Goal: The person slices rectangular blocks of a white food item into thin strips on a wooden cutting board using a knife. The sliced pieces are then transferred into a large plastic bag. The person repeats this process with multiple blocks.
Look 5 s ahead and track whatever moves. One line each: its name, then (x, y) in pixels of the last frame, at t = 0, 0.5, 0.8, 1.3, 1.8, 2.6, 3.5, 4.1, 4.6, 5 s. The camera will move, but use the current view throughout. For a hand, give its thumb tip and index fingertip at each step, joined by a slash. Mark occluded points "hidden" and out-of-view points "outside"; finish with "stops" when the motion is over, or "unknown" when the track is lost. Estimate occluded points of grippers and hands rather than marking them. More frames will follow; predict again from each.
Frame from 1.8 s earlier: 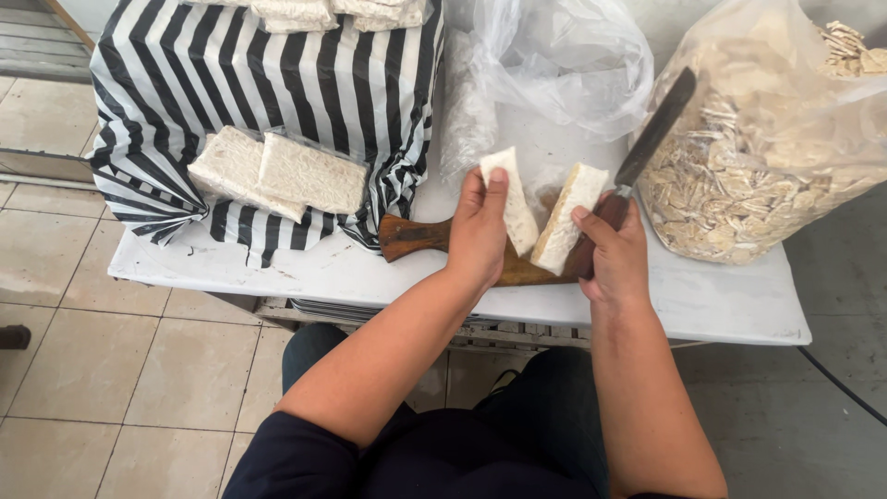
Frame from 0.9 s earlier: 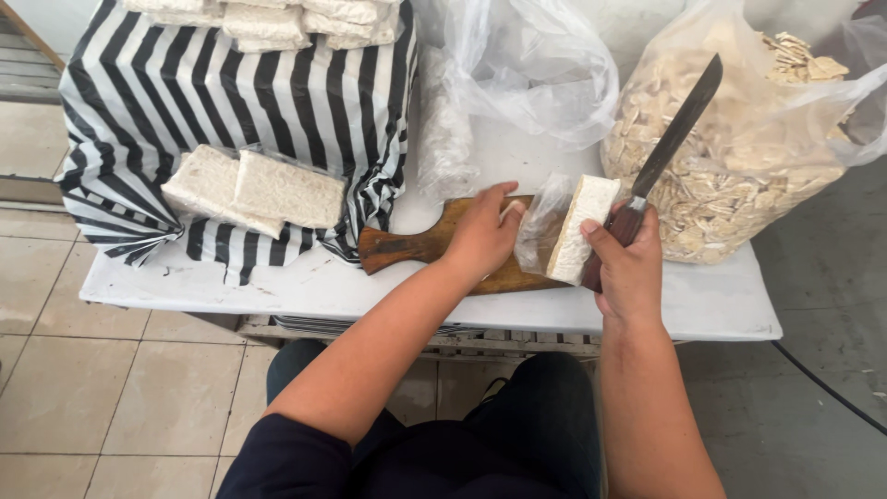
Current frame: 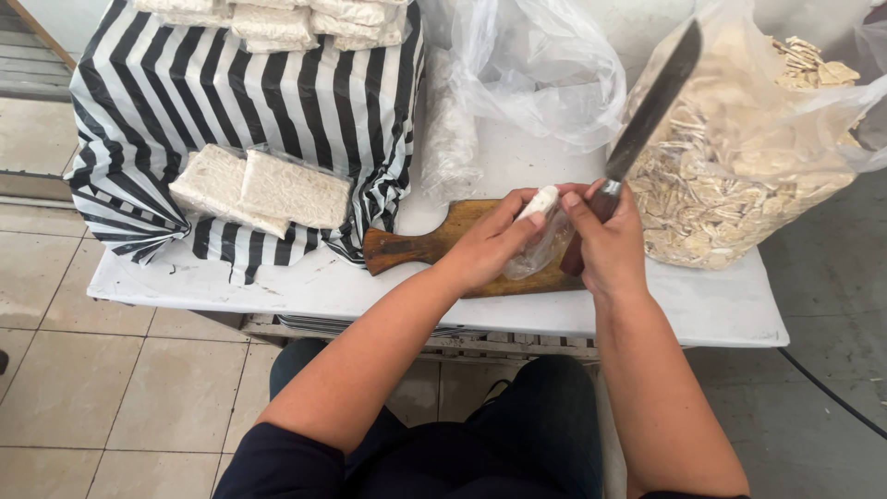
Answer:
knife with wooden handle: (631, 146) (635, 134) (633, 152) (614, 160) (618, 166) (638, 187) (556, 151) (494, 108) (480, 119) (510, 117)
white tempeh block: (536, 209) (535, 216) (514, 197) (518, 210) (541, 222) (556, 252) (542, 259) stops
clear plastic wrapper: (535, 249) (552, 231) (538, 223) (538, 243) (538, 265) (447, 236) (485, 221) (463, 185) hidden hidden
bundle of crumpled clear plastic: (449, 136) (449, 136) (449, 136) (449, 136) (449, 136) (449, 136) (449, 136) (449, 136) (459, 150) (470, 153)
left hand: (539, 219)/(546, 200) (544, 230)/(527, 193) (534, 214)/(500, 177) (519, 240)/(496, 173) (525, 262)/(523, 257) (440, 252)/(430, 236) (475, 235)/(478, 228) (453, 196)/(451, 190) (441, 138)/(444, 130) (464, 176)/(458, 160)
right hand: (567, 201)/(589, 193) (565, 206)/(592, 188) (560, 219)/(589, 205) (556, 219)/(574, 223) (552, 218)/(577, 215) (585, 232)/(603, 228) (521, 222)/(536, 216) (472, 174)/(488, 165) (464, 190)/(475, 176) (479, 184)/(494, 171)

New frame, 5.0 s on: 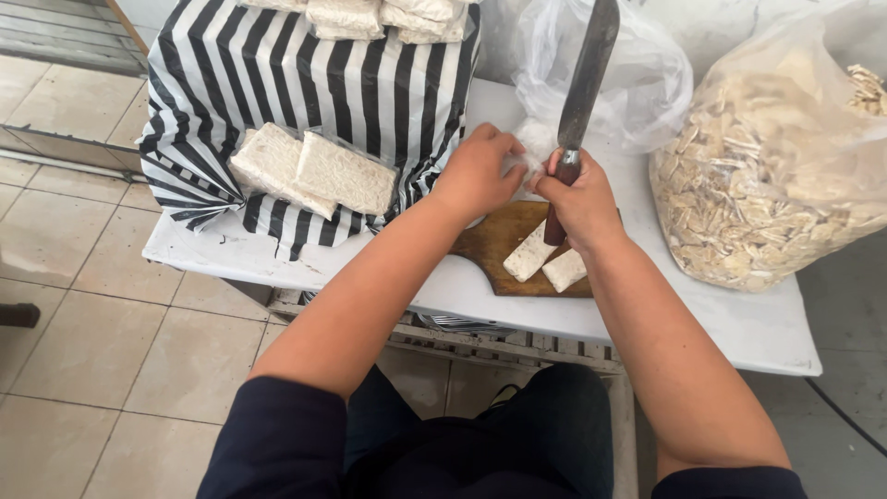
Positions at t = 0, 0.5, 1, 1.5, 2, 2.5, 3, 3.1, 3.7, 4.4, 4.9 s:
knife with wooden handle: (575, 118) (573, 134) (658, 216) (668, 238) (672, 241) (658, 250) (626, 274) (621, 274) stops
white tempeh block: (531, 252) (531, 252) (531, 252) (558, 230) (587, 226) (591, 224) (577, 229) (575, 230) (579, 228) (554, 223) (539, 225)
white tempeh block: (568, 268) (568, 268) (568, 268) (568, 268) (568, 268) (583, 257) (562, 263) (563, 263) (572, 259) (585, 258) (597, 259)
bundle of crumpled clear plastic: (527, 150) (527, 150) (514, 133) (507, 145) stops
left hand: (518, 172)/(514, 155) (513, 139)/(517, 133) (499, 177)/(514, 147) (534, 264)/(546, 234) (564, 224)/(579, 212) (576, 277)/(581, 220) (553, 282)/(569, 229) (554, 280)/(569, 227) (572, 278)/(581, 226) (594, 272)/(599, 236) (596, 270)/(601, 238)
right hand: (533, 181)/(550, 170) (533, 196)/(548, 184) (624, 260)/(637, 255) (642, 273)/(648, 269) (646, 274)/(649, 269) (645, 290)/(654, 276) (637, 314)/(638, 294) (633, 315)/(632, 295) stops

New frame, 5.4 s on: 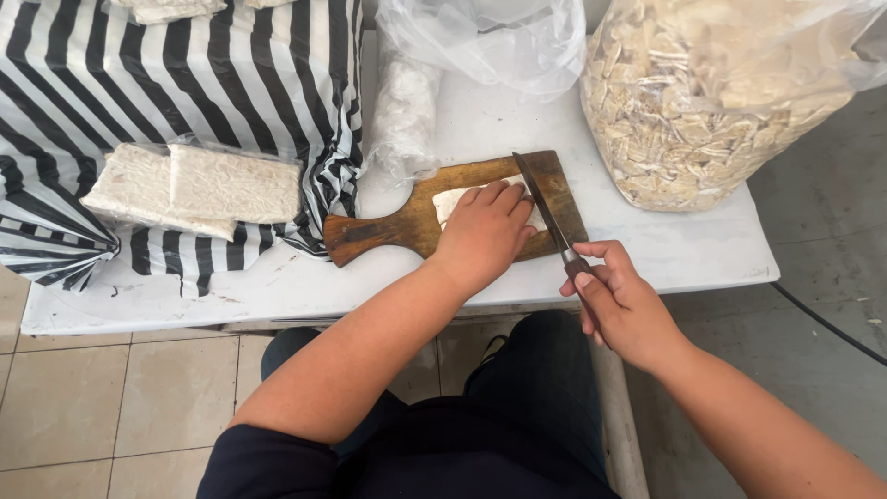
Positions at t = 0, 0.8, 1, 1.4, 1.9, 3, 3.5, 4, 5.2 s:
knife with wooden handle: (556, 233) (547, 208) (557, 216) (557, 240) (545, 210) (546, 231) (539, 199) (557, 244) (552, 253)
right hand: (581, 278)/(576, 251) (569, 251)/(563, 228) (582, 261)/(575, 234) (584, 288)/(573, 263) (569, 254)/(562, 232) (574, 274)/(564, 251) (561, 241)/(554, 220) (580, 287)/(570, 263) (577, 291)/(566, 267)

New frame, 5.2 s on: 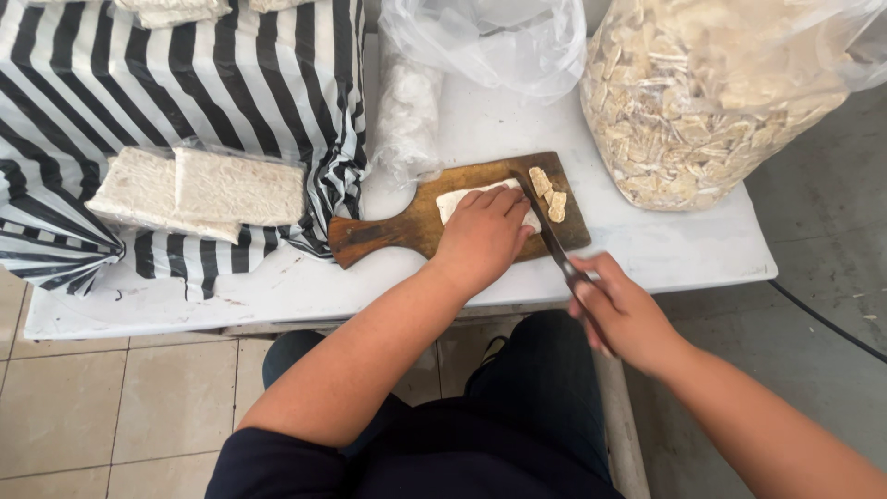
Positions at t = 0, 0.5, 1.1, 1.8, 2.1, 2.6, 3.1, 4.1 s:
knife with wooden handle: (557, 252) (585, 272) (565, 259) (577, 279) (573, 266) (549, 240) (605, 303) (567, 268)
right hand: (582, 289)/(570, 266) (611, 310)/(597, 277) (595, 299)/(574, 268) (611, 324)/(592, 290) (607, 311)/(585, 277) (578, 279)/(561, 251) (639, 338)/(614, 303) (596, 308)/(577, 280)

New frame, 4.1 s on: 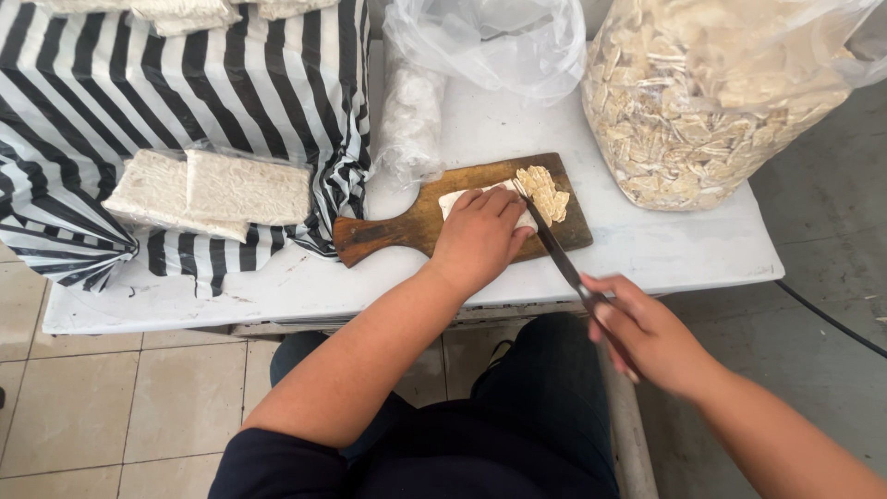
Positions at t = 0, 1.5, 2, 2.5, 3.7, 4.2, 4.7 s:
knife with wooden handle: (568, 270) (568, 274) (584, 280) (561, 264) (582, 271) (589, 284) (562, 260)
right hand: (597, 310)/(579, 283) (599, 309)/(578, 281) (619, 323)/(598, 287) (594, 303)/(573, 270) (614, 312)/(593, 281) (620, 321)/(598, 290) (593, 298)/(574, 269)

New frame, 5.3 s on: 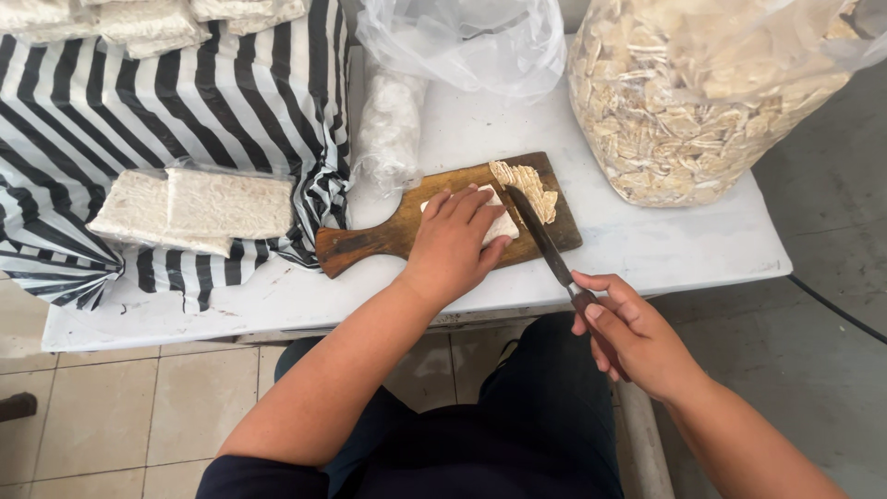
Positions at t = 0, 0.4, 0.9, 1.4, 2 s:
knife with wooden handle: (560, 270) (582, 248) (578, 236) stops
pile of thin tempeh slices: (527, 190) (534, 194) (545, 204) (548, 208) (524, 194)
left hand: (504, 240)/(500, 209) (505, 193)/(502, 193) (516, 195)/(519, 190) (519, 207)/(521, 200) (479, 189)/(468, 193)
right hand: (591, 310)/(571, 278) (611, 292)/(597, 256) (599, 276)/(590, 245) stops

